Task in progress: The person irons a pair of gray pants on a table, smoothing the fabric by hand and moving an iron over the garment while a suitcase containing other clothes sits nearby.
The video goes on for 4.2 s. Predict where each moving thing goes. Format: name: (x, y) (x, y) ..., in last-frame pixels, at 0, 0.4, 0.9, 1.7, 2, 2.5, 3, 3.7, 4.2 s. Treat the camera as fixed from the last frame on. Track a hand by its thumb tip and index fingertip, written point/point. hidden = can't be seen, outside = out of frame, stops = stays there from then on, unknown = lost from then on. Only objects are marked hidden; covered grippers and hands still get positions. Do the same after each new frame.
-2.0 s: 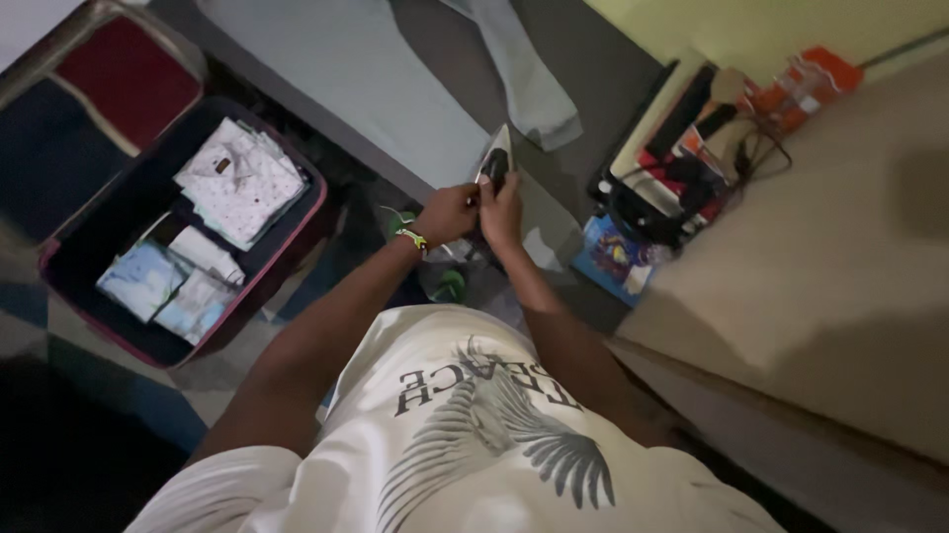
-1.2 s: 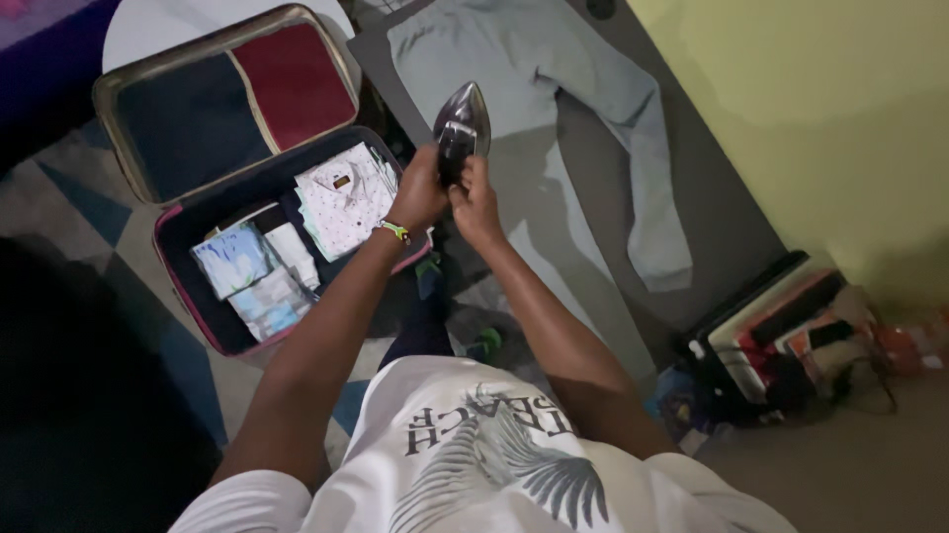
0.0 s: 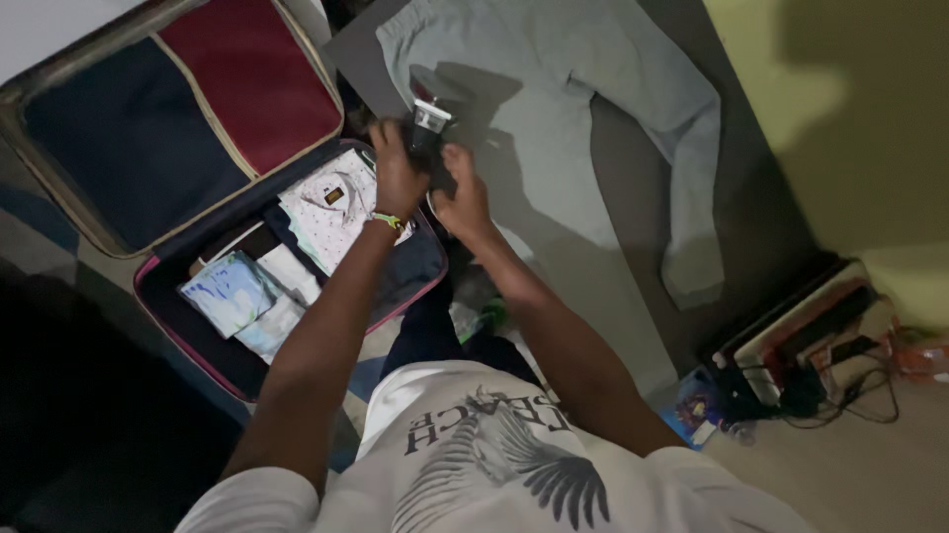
gray pants with white lettering: (549, 126) (549, 126) (549, 126) (556, 251) (552, 254) (512, 212) (510, 143) (522, 139) (528, 139)
left hand: (422, 160)/(397, 119) (466, 199)/(452, 183) (534, 262)/(527, 255) (577, 318)/(580, 321) (566, 313)/(565, 322) (497, 263)/(494, 253) (468, 209)/(462, 187) (473, 229)/(470, 200) (482, 240)/(479, 227)
right hand: (440, 187)/(449, 143) (512, 202)/(522, 169) (590, 249)/(598, 233) (610, 301)/(618, 303) (614, 304)/(615, 304) (555, 254)/(551, 231) (520, 165)/(520, 148) (511, 176)/(531, 148) (541, 198)/(555, 179)

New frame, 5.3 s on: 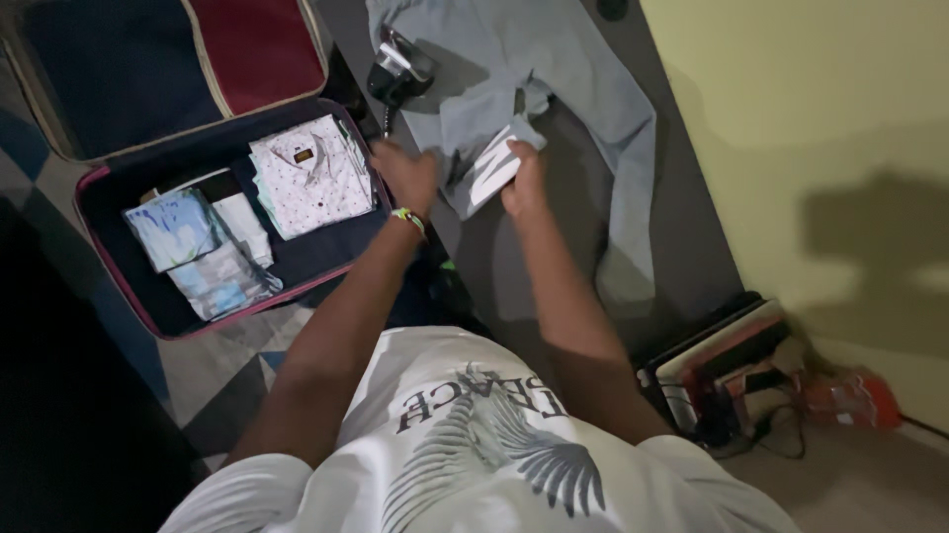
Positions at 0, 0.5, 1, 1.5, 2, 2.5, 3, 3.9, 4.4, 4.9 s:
black and silver clothes iron: (399, 71) (401, 64) (342, 34) (386, 40) (428, 126) (431, 123) (423, 127) (447, 134) stops
gray pants with white lettering: (519, 86) (510, 62) (514, 46) (521, 44) (541, 28) (541, 28) (541, 28) (556, 15) (590, 26) (590, 61)
left hand: (427, 151)/(395, 142) (400, 93)/(371, 68) (341, 69)/(310, 51) (375, 75)/(348, 44) (424, 149)/(411, 124) (424, 146)/(416, 116) (400, 146)/(398, 117) (484, 92)/(486, 18) (494, 73)/(523, 5) (554, 117)/(556, 110)
right hand: (512, 144)/(509, 137) (500, 79)/(496, 79) (468, 7)/(459, 12) (472, 19)/(464, 12) (508, 67)/(489, 69) (530, 96)/(513, 98) (529, 106)/(515, 109) (500, 57)/(529, 22) (528, 57)/(563, 32) (632, 165)/(670, 153)

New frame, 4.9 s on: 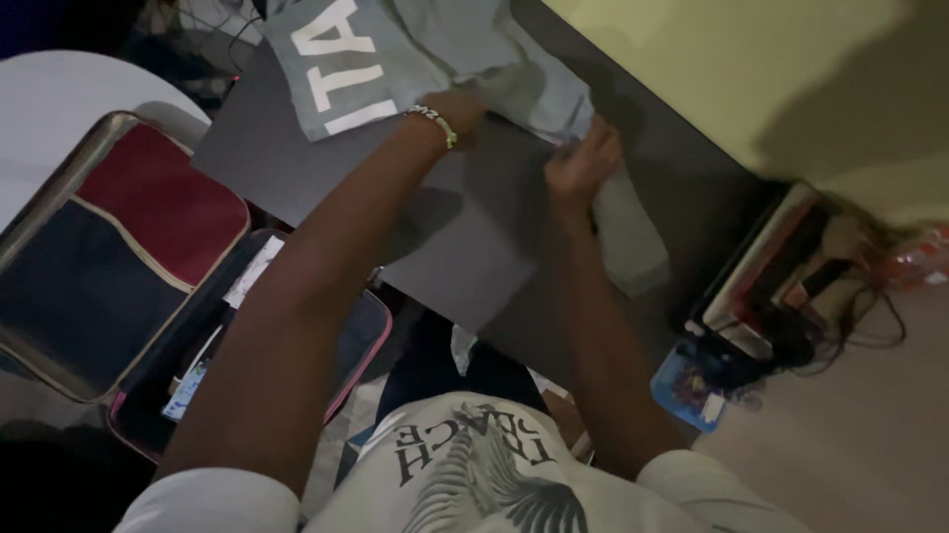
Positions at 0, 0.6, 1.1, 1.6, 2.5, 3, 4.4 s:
gray pants with white lettering: (467, 62) (523, 81) (550, 155) (542, 171) (489, 143) (486, 123) (445, 21)
left hand: (464, 130)/(464, 120) (552, 237)/(550, 227) (586, 273)/(585, 273) (585, 297)/(579, 294) (548, 299)/(542, 290) (512, 186)/(504, 169) (269, 54)/(234, 13)
right hand: (563, 144)/(597, 116) (564, 213)/(574, 195) (598, 244)/(612, 237) (623, 291)/(637, 287) (629, 306)/(636, 301) (527, 201)/(536, 193) (389, 26)/(396, 13)

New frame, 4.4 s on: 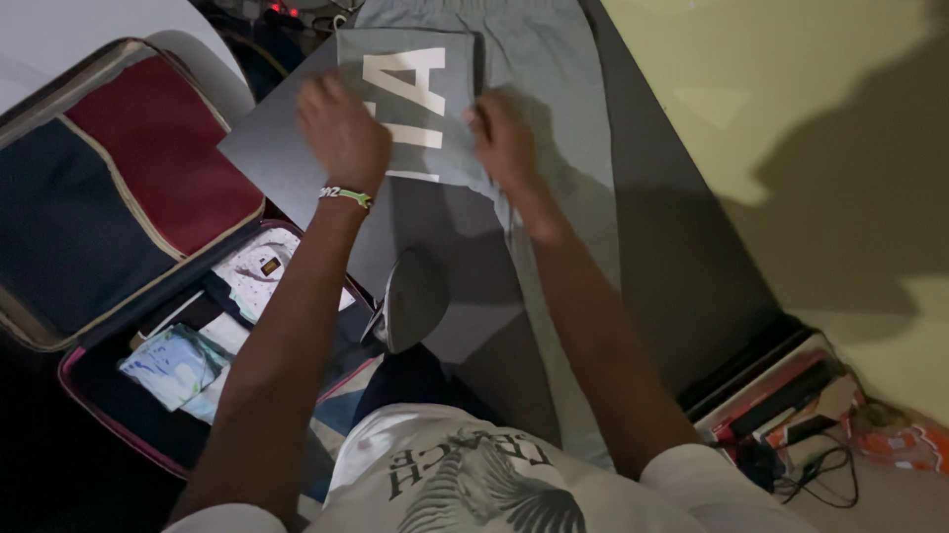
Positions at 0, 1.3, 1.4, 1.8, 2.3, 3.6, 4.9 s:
gray pants with white lettering: (526, 133) (521, 137) (518, 132) (515, 153) (515, 153) (523, 167) (504, 184)
left hand: (353, 122)/(332, 83) (505, 175)/(495, 143) (503, 173)/(497, 165) (458, 182)/(466, 175) (452, 196)/(470, 186) (511, 172)/(518, 80) (542, 340)/(534, 280)
right hand: (470, 116)/(479, 106) (546, 165)/(554, 149) (530, 184)/(542, 165) (537, 173)/(554, 154) (568, 177)/(593, 161) (584, 96)/(597, 83) (571, 304)/(589, 300)

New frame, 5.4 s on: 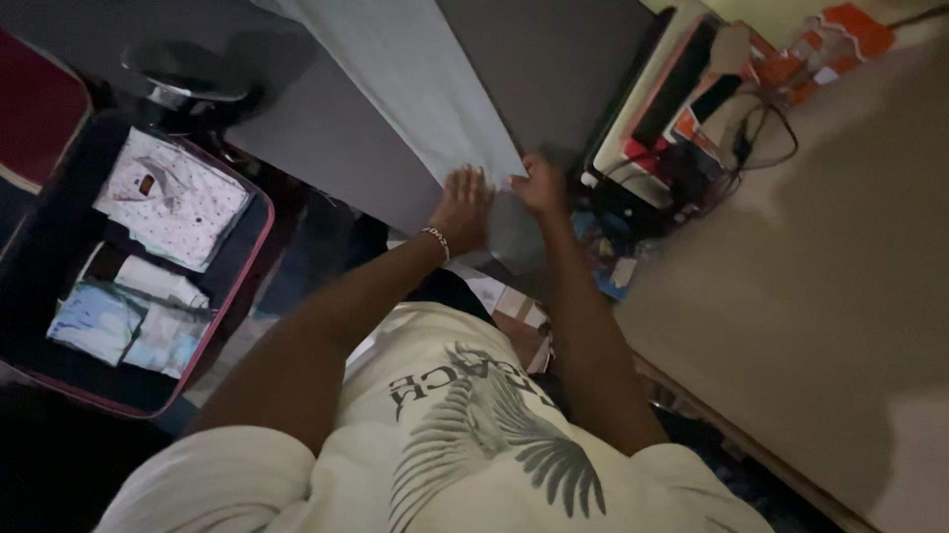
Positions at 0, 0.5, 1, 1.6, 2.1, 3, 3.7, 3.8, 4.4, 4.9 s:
black and silver clothes iron: (184, 83) (184, 83) (184, 83) (184, 83) (211, 78) outside (370, 5) (370, 5) outside (387, 9)
gray pants with white lettering: (412, 81) (433, 128) (367, 116) outside stops
left hand: (486, 222)/(487, 180) (530, 309)/(542, 283) (498, 302)/(493, 289) (262, 188)/(256, 186) (241, 123)/(226, 106) (338, 60)/(337, 53) (369, 89)/(369, 69) (365, 84)/(367, 50) (356, 85)/(357, 45) (363, 97)/(361, 53)
right hand: (509, 177)/(525, 167) (564, 245)/(571, 223) (534, 273)/(544, 254) (337, 159)/(343, 138) (262, 139)/(259, 126) (342, 66)/(345, 55) (377, 19)/(402, 45) (374, 23)/(392, 39) (381, 4)/outside (393, 28)/(400, 7)

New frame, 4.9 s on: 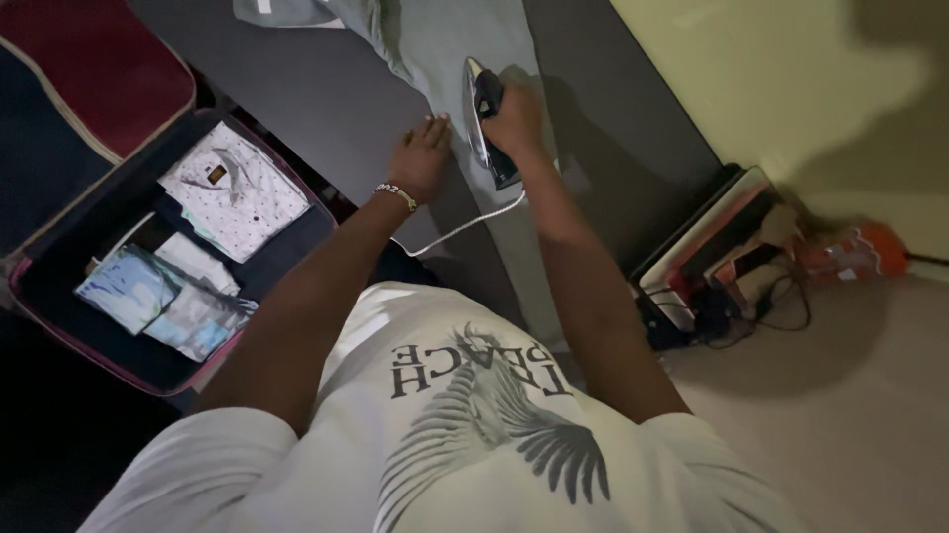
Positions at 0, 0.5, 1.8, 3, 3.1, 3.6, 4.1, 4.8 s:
black and silver clothes iron: (489, 121) (486, 142) (525, 215) (585, 273) (577, 284) (573, 283) (575, 238) (533, 168)
left hand: (437, 167)/(447, 127) (429, 171)/(446, 127) (454, 238)/(494, 203) (524, 281)/(537, 267) (527, 284)/(538, 270) (533, 287)/(542, 278) (514, 252)/(522, 238) (476, 196)/(491, 173)
right hand: (485, 115)/(497, 98) (472, 126)/(498, 112) (520, 198)/(541, 190) (586, 255)/(613, 247) (575, 273)/(595, 257) (560, 283)/(576, 261) (566, 212)/(581, 206) (516, 140)/(537, 145)

